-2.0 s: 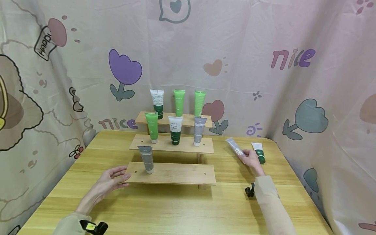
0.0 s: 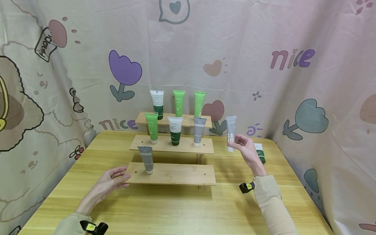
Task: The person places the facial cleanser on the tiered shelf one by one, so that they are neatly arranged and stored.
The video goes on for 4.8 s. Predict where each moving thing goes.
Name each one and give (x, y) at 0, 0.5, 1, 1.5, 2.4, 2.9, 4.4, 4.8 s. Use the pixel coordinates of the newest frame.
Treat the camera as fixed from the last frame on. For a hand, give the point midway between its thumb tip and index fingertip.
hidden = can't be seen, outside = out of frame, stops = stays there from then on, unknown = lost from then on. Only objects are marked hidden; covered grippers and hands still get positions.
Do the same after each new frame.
gray facial cleanser tube: (231, 133) (225, 134) (217, 137) (204, 144) (185, 153) (178, 157) (172, 160) (171, 160)
right hand: (227, 141) (222, 142) (212, 145) (199, 152) (179, 159) (173, 163) (166, 165) (165, 166)

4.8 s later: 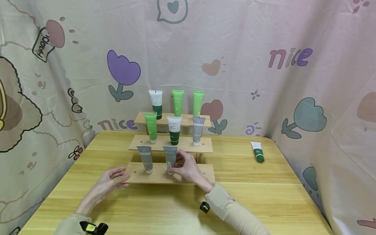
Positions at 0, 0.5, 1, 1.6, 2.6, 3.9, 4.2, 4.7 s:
right hand: (164, 165) (167, 164) (182, 154) (214, 140) (244, 143) (255, 152) (256, 153) (257, 154)

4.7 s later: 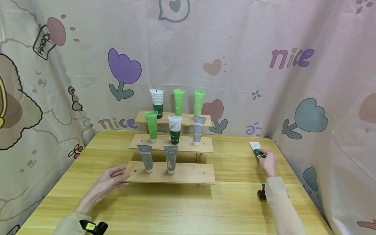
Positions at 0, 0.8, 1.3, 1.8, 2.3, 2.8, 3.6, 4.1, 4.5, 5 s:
white and dark green cleanser tube: (257, 151) (251, 153) (248, 155) (249, 155) (248, 154) (248, 152) (244, 143) (242, 140) (237, 140) (229, 141)
right hand: (258, 154) (254, 156) (252, 157) (252, 159) (251, 158) (250, 155) (245, 147) (242, 144) (237, 143) (227, 145)

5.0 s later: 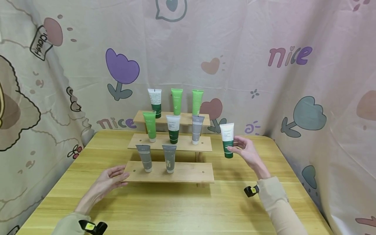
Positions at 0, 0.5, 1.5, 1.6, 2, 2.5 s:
white and dark green cleanser tube: (228, 140) (216, 145) (198, 156) (198, 157) (195, 159) (195, 160)
right hand: (226, 144) (213, 149) (195, 160) (194, 161) (191, 162) (191, 163)

